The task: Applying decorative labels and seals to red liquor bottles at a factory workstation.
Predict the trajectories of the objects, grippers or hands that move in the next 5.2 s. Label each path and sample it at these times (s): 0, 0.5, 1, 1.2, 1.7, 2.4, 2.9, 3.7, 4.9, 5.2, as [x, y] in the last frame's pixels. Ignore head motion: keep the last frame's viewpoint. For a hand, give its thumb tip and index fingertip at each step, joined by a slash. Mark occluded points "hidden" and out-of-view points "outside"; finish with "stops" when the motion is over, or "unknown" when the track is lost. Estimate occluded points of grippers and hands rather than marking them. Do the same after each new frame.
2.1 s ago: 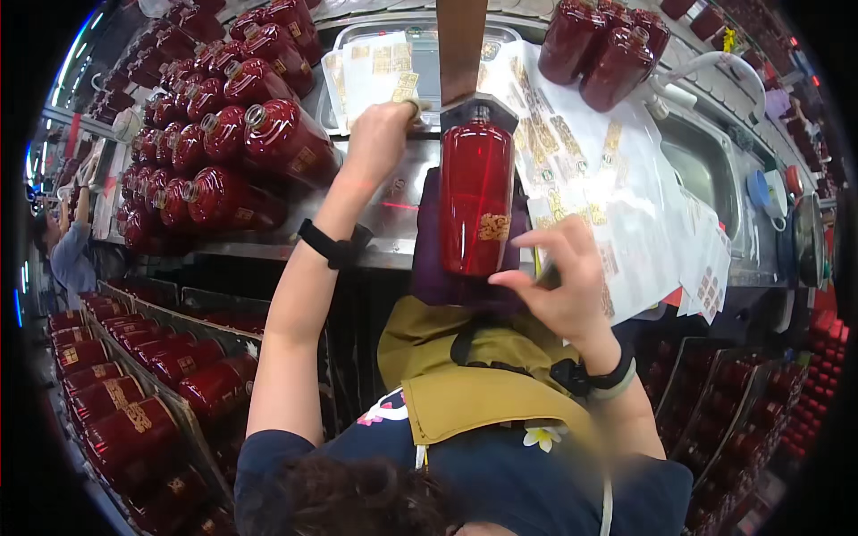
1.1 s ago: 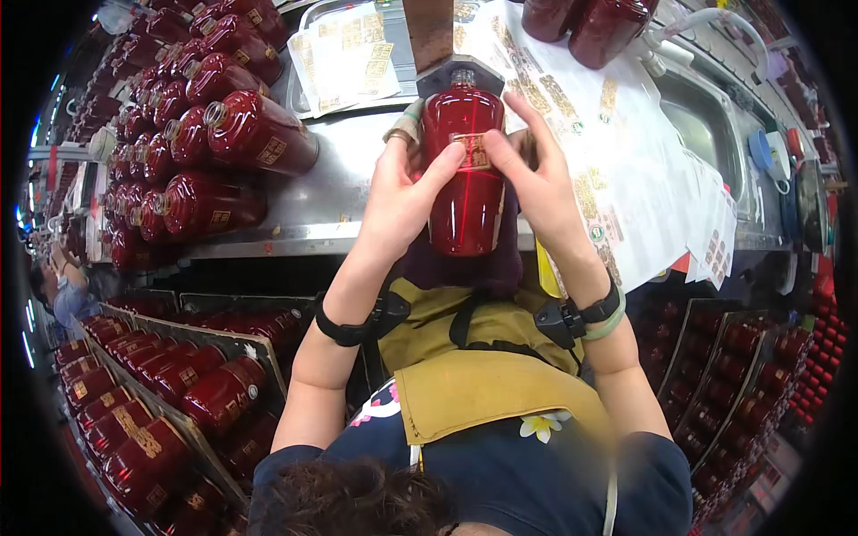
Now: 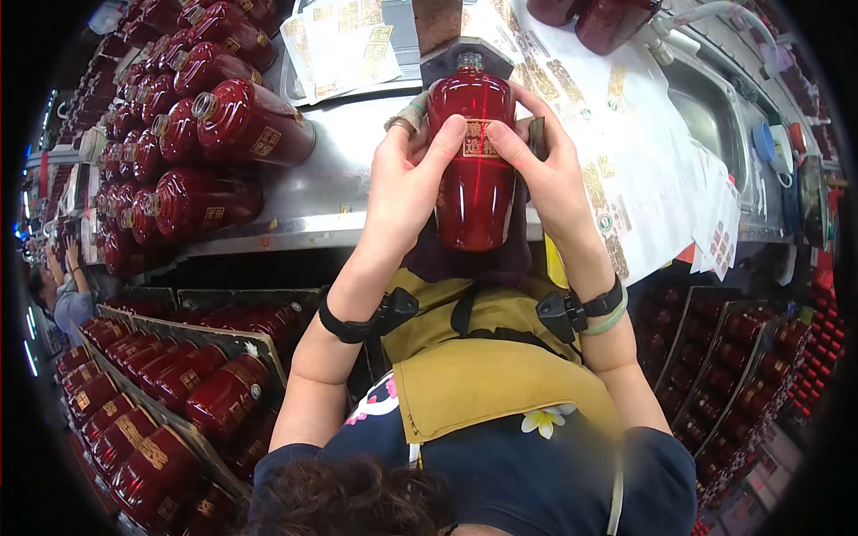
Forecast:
red liquor bottle: [473, 158] [473, 158] [474, 157] [473, 158] [473, 157] [472, 156] [475, 156] [473, 156] [473, 153] [528, 179]
dark green squeegee: [536, 137] [539, 136] [540, 135] [538, 144] [512, 206] [510, 206] [552, 119] [477, 153] [489, 67] [531, 150]
right hand: [488, 130]/[504, 91] [489, 127]/[505, 89] [490, 130]/[507, 89] [531, 124]/[540, 90] [507, 181]/[512, 164] [505, 182]/[513, 168] [557, 109]/[558, 76] [515, 150]/[503, 149] [528, 83]/[512, 67] [544, 154]/[530, 127]

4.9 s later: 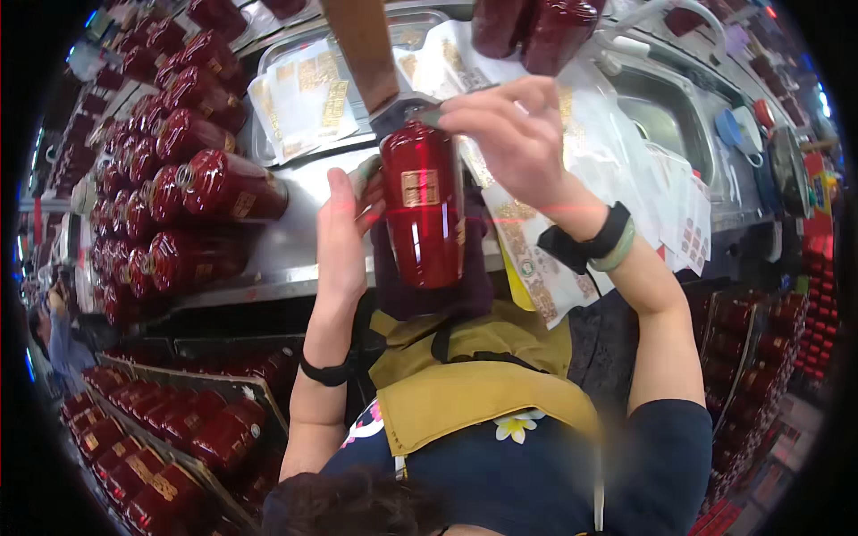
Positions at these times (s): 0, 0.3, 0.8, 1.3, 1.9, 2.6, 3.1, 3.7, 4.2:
red liquor bottle: [424, 201] [455, 220] [650, 318] [621, 344] [596, 330] [571, 315] [566, 325] [674, 352] [759, 221]
dark green squeegee: [432, 118] [465, 196] [673, 307] [627, 346] hidden hidden hidden hidden hidden
left hand: [329, 167]/[381, 159] [399, 175]/[415, 158] [587, 335]/[606, 228] [421, 201]/[405, 147] [314, 270]/[287, 234] [298, 203]/[279, 171] [320, 236]/[301, 206] [355, 223]/[331, 188] [317, 209]/[297, 178]
right hand: [470, 127]/[451, 116] [477, 198]/[461, 176] [654, 311]/[665, 295] [626, 346]/[626, 347] [545, 304]/[545, 300] [574, 309]/[578, 308] [570, 318]/[571, 315] [699, 356]/[698, 353] [777, 217]/[777, 216]

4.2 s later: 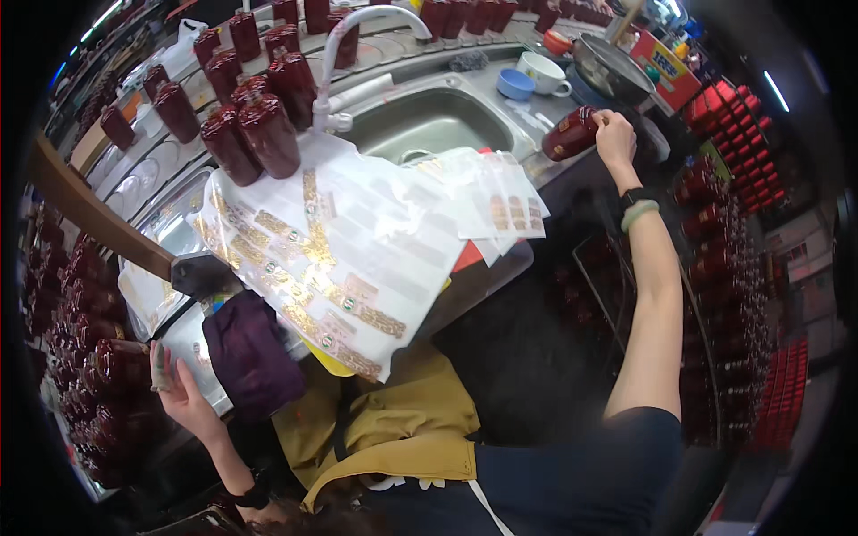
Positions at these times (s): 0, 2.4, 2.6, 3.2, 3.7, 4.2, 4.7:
red liquor bottle: [571, 134] [563, 111] stops
gold character decal with emblem: hidden hidden hidden hidden [488, 154] [412, 141] [215, 301]
left hand: [177, 364]/[157, 346] [202, 308]/[215, 301] [205, 299]/[208, 295] [239, 344]/[194, 315] [240, 343]/[201, 317] [243, 337]/[218, 316] [238, 347]/[185, 307]
right hand: [596, 113]/[598, 113] [215, 287]/[223, 279] [217, 282]/[223, 271] [507, 192]/[516, 181] [478, 150]/[485, 147] [415, 145]/[422, 141] [221, 289]/[224, 282]

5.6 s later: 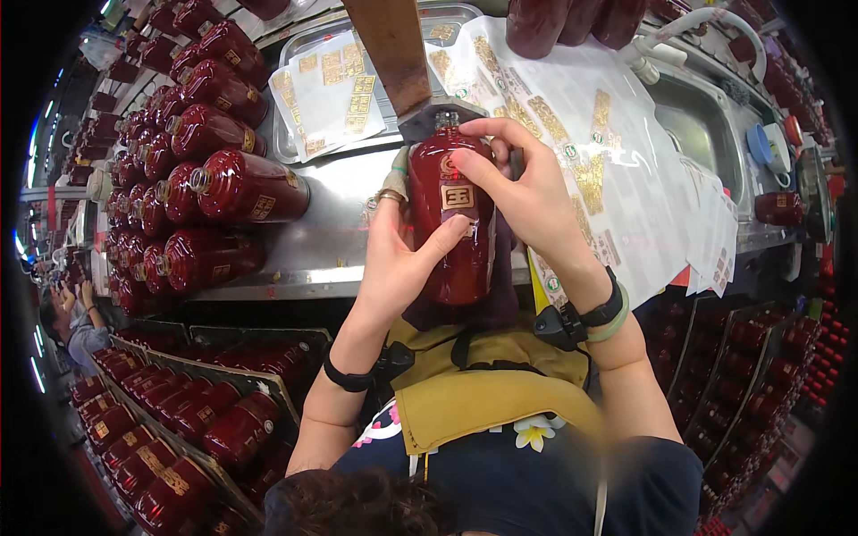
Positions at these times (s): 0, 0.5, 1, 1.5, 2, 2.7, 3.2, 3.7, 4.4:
red liquor bottle: [453, 212] [453, 214] [455, 214] [455, 214] [454, 215] [452, 213] [451, 214] [433, 214] [442, 227]
dark green squeegee: [516, 161] [516, 162] [521, 197] [520, 196] [435, 107] [492, 125] [467, 168] [490, 109] hidden
gold character decal with emblem: [459, 196] [458, 195] [458, 197] [459, 197] [458, 199] [456, 193] [455, 198] [452, 213] hidden
left hand: [463, 219]/[432, 165] [463, 221]/[431, 162] [442, 191]/[414, 146] [444, 191]/[414, 148] [448, 192]/[417, 148] [458, 220]/[419, 159] [385, 191]/[421, 163] [422, 241]/[409, 148] [240, 170]/[315, 118]
right hand: [457, 159]/[464, 138] [458, 160]/[463, 138] [467, 189]/[482, 143] [471, 188]/[486, 141] [479, 117]/[458, 103] [507, 131]/[487, 111] [495, 198]/[485, 189] [482, 133]/[504, 111] [381, 205]/[397, 200]

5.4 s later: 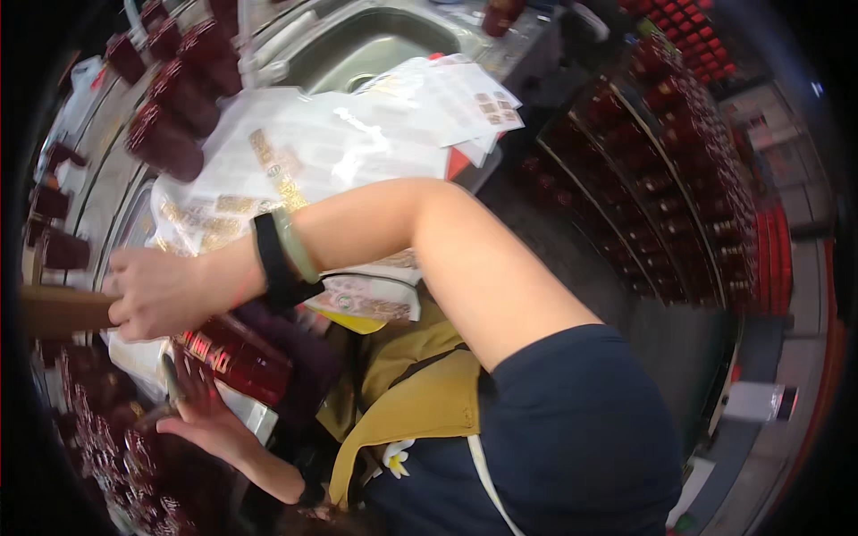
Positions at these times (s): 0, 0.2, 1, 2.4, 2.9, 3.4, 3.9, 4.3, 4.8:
red liquor bottle: [231, 356] [231, 356] [235, 339] [227, 344] stops
dark green squeegee: hidden hidden [214, 286] hidden hidden hidden [266, 332] [293, 300] [303, 290]
gold band decal with green seal: hidden hidden hidden [332, 123] [326, 93] [290, 164] [254, 402] [262, 351] [272, 341]
left hand: [155, 421]/[166, 355] [165, 409]/[178, 346] [219, 331]/[183, 307] [242, 342]/[166, 295] [252, 436]/[196, 358] [209, 478]/[193, 394] [237, 411]/[226, 379] [236, 375]/[217, 359] [235, 368]/[227, 352]
right hand: [155, 334]/[155, 327] [243, 389]/[230, 390] [200, 269]/[196, 258] [331, 102]/[318, 61] [336, 76]/[359, 62] [273, 150]/[298, 140] [251, 385]/[263, 367] [272, 331]/[280, 320] [282, 315]/[290, 308]

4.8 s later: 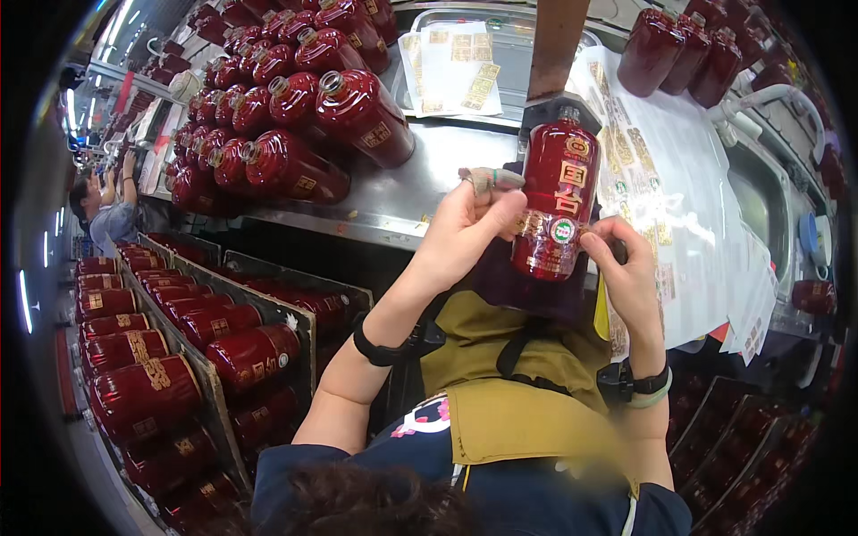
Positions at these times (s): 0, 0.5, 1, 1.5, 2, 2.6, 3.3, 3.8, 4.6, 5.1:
dark green squeegee: [617, 251] [608, 243] [607, 244] [607, 243] [608, 244] [616, 236] [610, 232] [601, 236] [604, 225] [602, 228]
left hand: [517, 204]/[517, 187] [509, 210]/[507, 182] [510, 212]/[507, 183] [508, 212]/[504, 184] [509, 212]/[507, 184] [514, 212]/[507, 175] [532, 229]/[510, 163] [530, 232]/[509, 166] [504, 211]/[502, 190] [510, 212]/[505, 190]
right hand: [584, 237]/[588, 241] [578, 228]/[576, 231] [574, 229]/[575, 233] [575, 228]/[576, 233] [575, 229]/[577, 234] [593, 221]/[599, 216] [567, 234]/[585, 194] [565, 238]/[583, 194] [557, 225]/[593, 181] [552, 222]/[593, 180]

